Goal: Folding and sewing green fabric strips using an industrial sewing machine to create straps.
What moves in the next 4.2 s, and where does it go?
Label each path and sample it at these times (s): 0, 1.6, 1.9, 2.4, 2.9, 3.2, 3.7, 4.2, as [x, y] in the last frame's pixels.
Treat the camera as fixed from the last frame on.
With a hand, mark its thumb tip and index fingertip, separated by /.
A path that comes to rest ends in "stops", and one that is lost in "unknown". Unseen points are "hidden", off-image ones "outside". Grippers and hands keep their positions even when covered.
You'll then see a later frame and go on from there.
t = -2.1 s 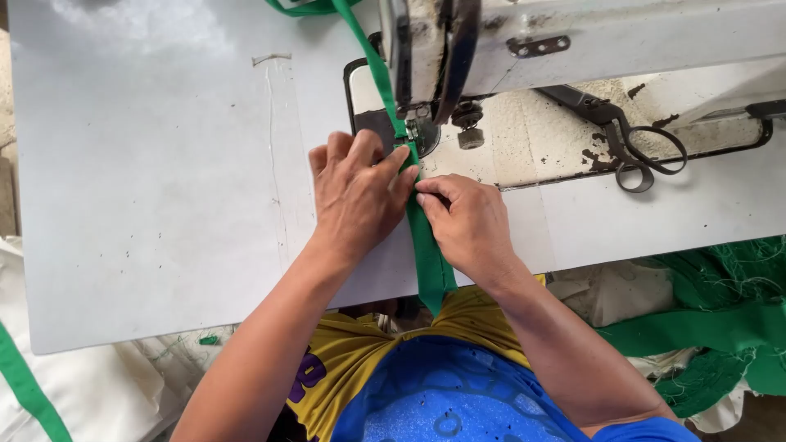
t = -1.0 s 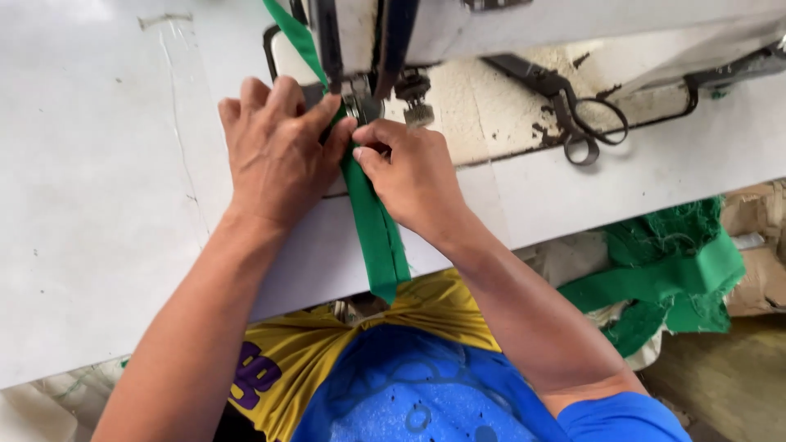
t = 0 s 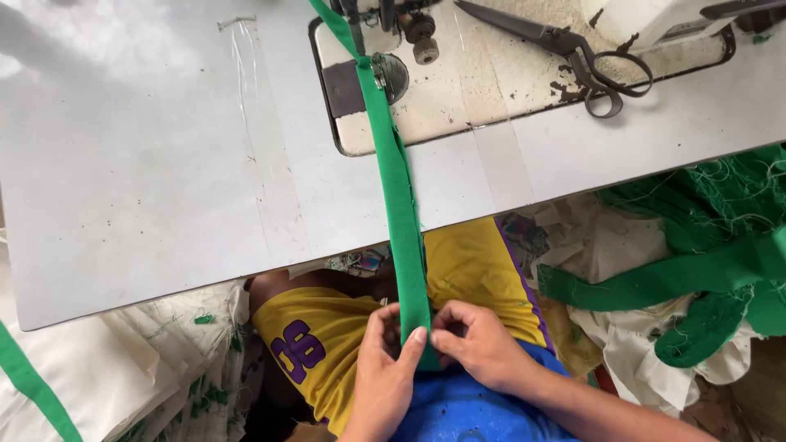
long green fabric strip: [393, 172] [395, 154] [390, 177] [391, 177] [392, 176] [391, 173] [390, 181] [391, 183]
left hand: [424, 331]/[411, 308] [414, 342]/[418, 340] [416, 359]/[414, 371] [414, 360]/[410, 376] [415, 359]/[410, 367] [410, 358]/[405, 369] [405, 361]/[403, 367] [412, 360]/[410, 357]
right hand: [435, 335]/[436, 337] [438, 320]/[442, 325] [430, 334]/[441, 347] [426, 337]/[438, 353] [423, 342]/[435, 357] [423, 343]/[442, 352] [418, 344]/[445, 353] [419, 352]/[437, 360]

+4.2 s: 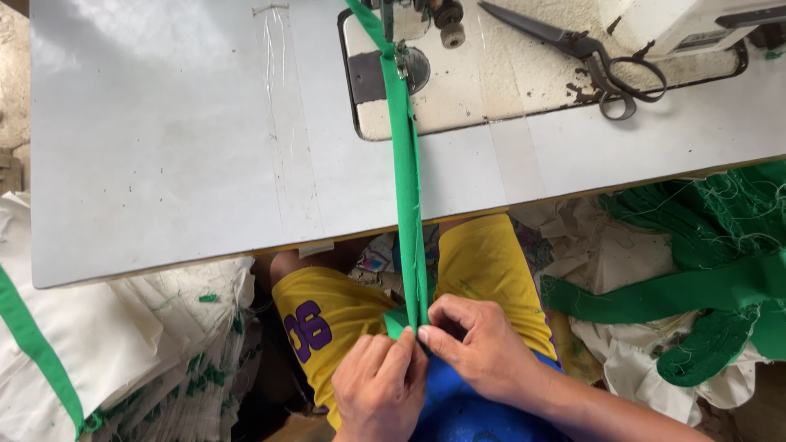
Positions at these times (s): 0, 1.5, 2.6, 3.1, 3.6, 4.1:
long green fabric strip: [405, 166] [399, 178] [401, 103] [406, 109] stops
left hand: [415, 337]/[414, 335] [404, 333]/[401, 339] [426, 183]/[396, 191] [408, 167]/[393, 187] [404, 170]/[393, 189] [411, 170]/[402, 186]
right hand: [422, 334]/[439, 343] [440, 352]/[412, 344] [439, 320]/[433, 317] [451, 310]/[458, 317] [434, 325]/[443, 323] [438, 326]/[440, 326]

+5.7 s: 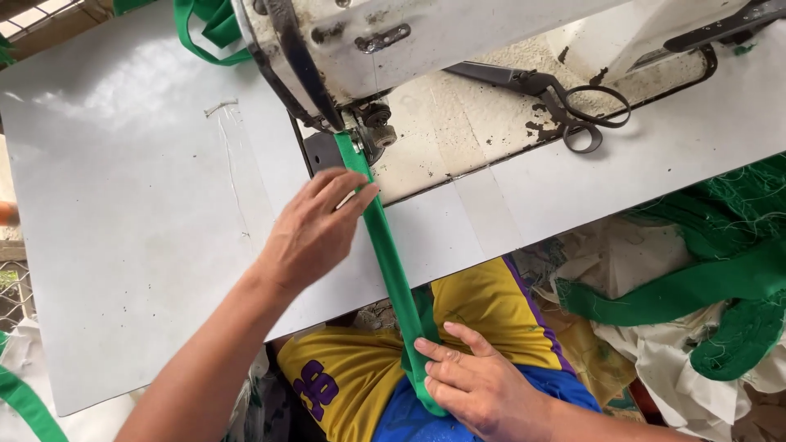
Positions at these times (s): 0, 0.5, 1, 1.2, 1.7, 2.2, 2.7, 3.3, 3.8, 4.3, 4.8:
long green fabric strip: [377, 223] [379, 221] [379, 225] [386, 229] [372, 213] [368, 197] [380, 226] [371, 206] [368, 190] [369, 198] [360, 183]
left hand: [351, 200]/[373, 188] [361, 173]/[353, 199] [385, 234]/[372, 200] [391, 241]/[380, 210] [377, 222]/[366, 196] [373, 204]/[361, 175] [390, 249]/[379, 220] [392, 259]/[382, 239] [376, 197]/[365, 174] [373, 207]/[363, 194] [370, 212]/[369, 209]
right hand: [432, 385]/[432, 390] [436, 388]/[434, 391] [445, 391]/[443, 392] [441, 389]/[437, 387] [415, 360]/[414, 362] [412, 328]/[408, 325] [414, 328]/[405, 325] [411, 317]/[401, 314] [389, 245]/[383, 246] [385, 230]/[377, 227] [388, 230]/[381, 227]

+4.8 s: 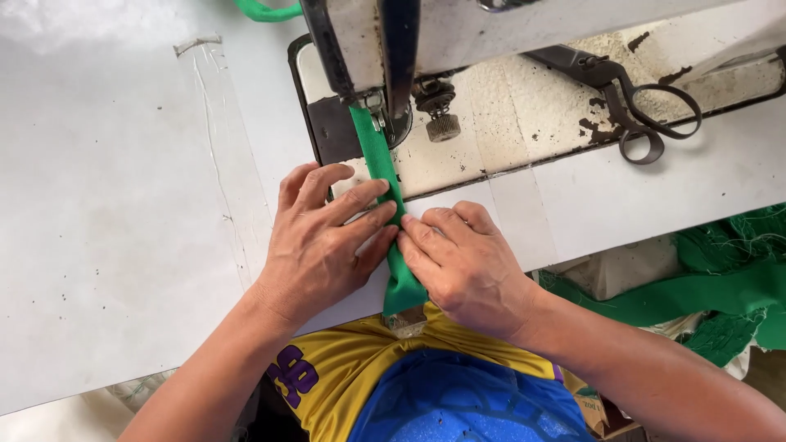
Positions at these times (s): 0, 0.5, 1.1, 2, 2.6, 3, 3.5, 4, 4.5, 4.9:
long green fabric strip: [384, 176] [377, 188] [385, 198] [398, 224] [401, 230] [397, 232] [397, 238] stops
left hand: [393, 213]/[392, 209] [373, 145]/[371, 133] [362, 154]/[359, 138] [436, 386]/[435, 382] [414, 367]/[421, 380] [434, 380]/[417, 388] [419, 410]/[412, 415] [424, 404]/[418, 409] [431, 404]/[423, 403] [429, 408]/[426, 397]
right hand: [417, 241]/[404, 232] [394, 163]/[394, 173] [413, 321]/[439, 293] [436, 373]/[430, 366] [433, 370]/[449, 377] [430, 375]/[449, 387] [443, 385]/[455, 399] [434, 401]/[445, 407] [438, 398]/[451, 407] [437, 404]/[436, 401]

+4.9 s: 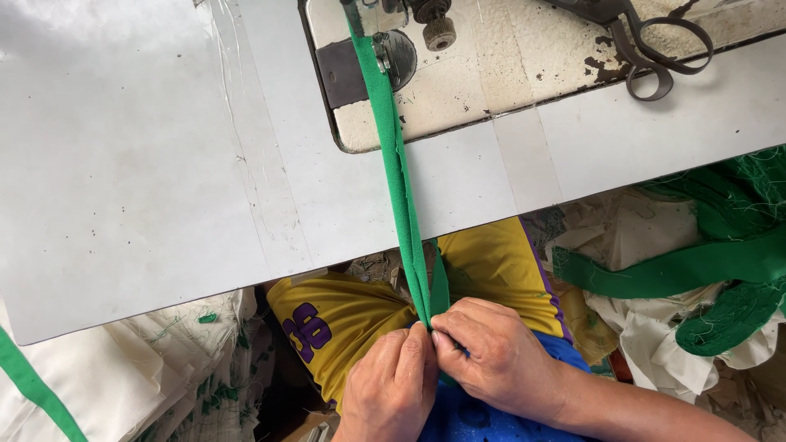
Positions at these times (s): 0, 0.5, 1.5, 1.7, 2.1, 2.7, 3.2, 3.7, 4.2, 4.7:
long green fabric strip: [398, 178] [395, 176] [395, 113] [393, 109] [393, 116] [389, 106] [385, 106] [402, 152] [410, 164] [400, 157]
left hand: [427, 336]/[424, 327] [434, 340]/[413, 318] [396, 172]/[377, 211] [406, 170]/[386, 198] [399, 171]/[380, 199] [398, 170]/[384, 196] [391, 175]/[383, 201] [406, 172]/[393, 140] [408, 173]/[400, 147] [401, 169]/[392, 136]
right hand: [434, 332]/[434, 331] [452, 342]/[418, 321] [446, 319]/[431, 317] [440, 317]/[430, 319] [442, 304]/[443, 313] [435, 317]/[429, 313] [432, 315]/[426, 312] [436, 318]/[423, 308] [448, 324]/[435, 313] [430, 286]/[424, 278]

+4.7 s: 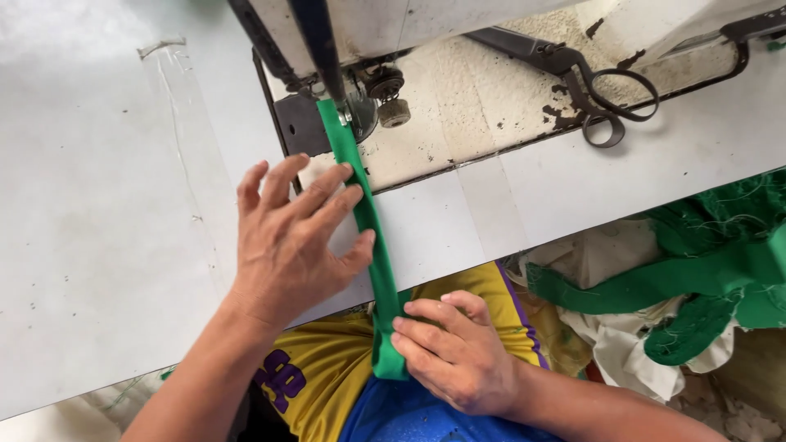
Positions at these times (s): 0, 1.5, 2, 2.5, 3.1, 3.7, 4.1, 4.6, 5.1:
long green fabric strip: [366, 215] [362, 201] [351, 199] [363, 190] [389, 222] [369, 252] [371, 253] [375, 259] [374, 268]
left hand: [368, 224]/[356, 193] [366, 235]/[356, 218] [346, 156]/[329, 132] [329, 139]/[316, 109] [379, 353]/[347, 376] [409, 436]/[410, 389] outside/[394, 351] [386, 411]/[388, 397] [398, 420]/[394, 427]
right hand: [402, 348]/[396, 338] [388, 273]/[378, 265] [357, 187]/[351, 177] [394, 238]/[379, 223] [423, 388]/[424, 370] [417, 398]/[410, 388] [413, 401]/[412, 402] [419, 397]/[427, 418] [422, 414]/[446, 428]

